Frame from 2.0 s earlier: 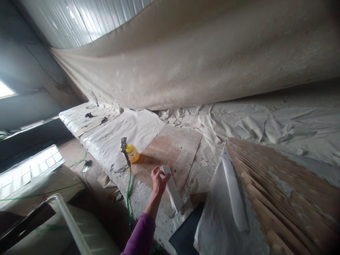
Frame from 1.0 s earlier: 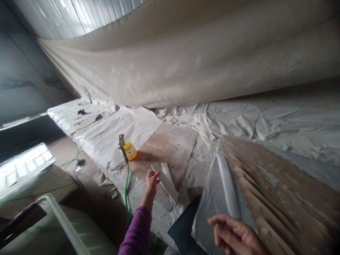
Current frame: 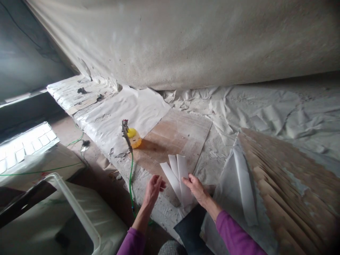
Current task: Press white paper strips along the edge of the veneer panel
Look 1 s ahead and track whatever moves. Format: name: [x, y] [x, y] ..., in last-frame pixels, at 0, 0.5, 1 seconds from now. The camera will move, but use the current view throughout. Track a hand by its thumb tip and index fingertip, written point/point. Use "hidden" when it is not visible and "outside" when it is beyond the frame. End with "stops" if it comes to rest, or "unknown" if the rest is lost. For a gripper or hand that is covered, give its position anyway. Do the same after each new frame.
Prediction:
white paper strip: [184, 180] [202, 200] outside
left hand: [162, 176]/[164, 179] [171, 187]/[175, 184] [239, 217]/[245, 214]
right hand: [182, 177]/[184, 181] [200, 189]/[195, 189] outside/[231, 252]

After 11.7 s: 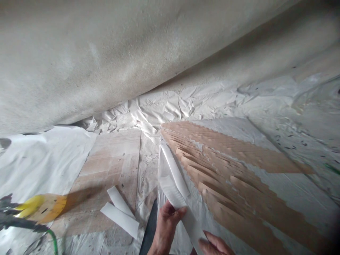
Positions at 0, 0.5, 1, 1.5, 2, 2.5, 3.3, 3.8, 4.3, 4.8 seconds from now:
white paper strip: [188, 219] [186, 204] [185, 194] [183, 187] [183, 185] [184, 187] [184, 192] [183, 193] [185, 196] [185, 196]
left hand: [185, 209]/[185, 203] [183, 193]/[183, 189] [177, 178]/[174, 172] [173, 166]/[172, 163] [172, 166]/[167, 158] [175, 169]/[177, 167] [180, 180]/[177, 167] [180, 180]/[177, 167] [149, 167]/[146, 161] [112, 210]/[114, 201]

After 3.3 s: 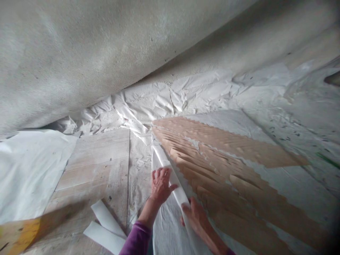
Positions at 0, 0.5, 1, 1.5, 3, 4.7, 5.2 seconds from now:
white paper strip: [182, 200] [181, 203] [184, 208] stops
white paper strip: [106, 239] [106, 239] [106, 239] [106, 239] outside outside outside
left hand: [177, 185]/[172, 171] [176, 186]/[172, 172] [138, 178]/[136, 169] [96, 236]/[98, 224] outside outside outside
right hand: [186, 203]/[184, 205] [191, 208]/[180, 198] [185, 202]/[179, 200] [189, 199]/[179, 197] outside outside outside

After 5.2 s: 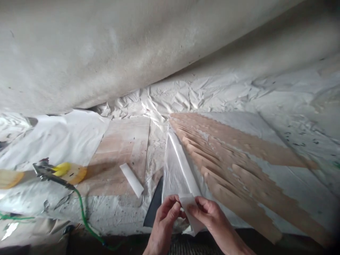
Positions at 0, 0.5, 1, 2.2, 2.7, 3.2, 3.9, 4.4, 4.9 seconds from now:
white paper strip: [191, 212] [191, 213] [188, 210] [193, 193] [191, 186] [191, 187] [191, 187] [189, 181] [189, 177]
left hand: [177, 203]/[182, 203] [185, 203]/[185, 201] [183, 199]/[182, 202] [187, 174]/[186, 176] [184, 164]/[180, 162] [184, 164]/[180, 162] [184, 166]/[186, 165] [177, 168]/[178, 160] [124, 170]/[121, 164]

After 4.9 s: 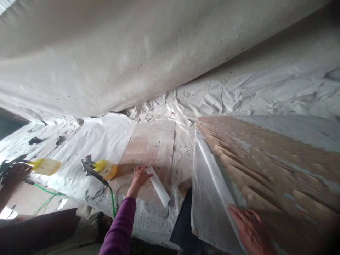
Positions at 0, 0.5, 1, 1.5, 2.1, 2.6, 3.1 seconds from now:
white paper strip: [159, 187] [159, 187] [159, 187] [158, 187] [158, 189] [183, 209] outside
left hand: [151, 175]/[147, 168] [152, 175]/[149, 168] [152, 176]/[149, 168] [161, 187]/[158, 175] [163, 203]/[165, 196] [172, 221]/[178, 208] unknown
right hand: [245, 220]/[228, 210] [246, 221]/[228, 210] [246, 222]/[229, 210] [243, 222]/[228, 210] [241, 220]/[227, 212] [215, 212]/[202, 215] [235, 226]/[218, 225]

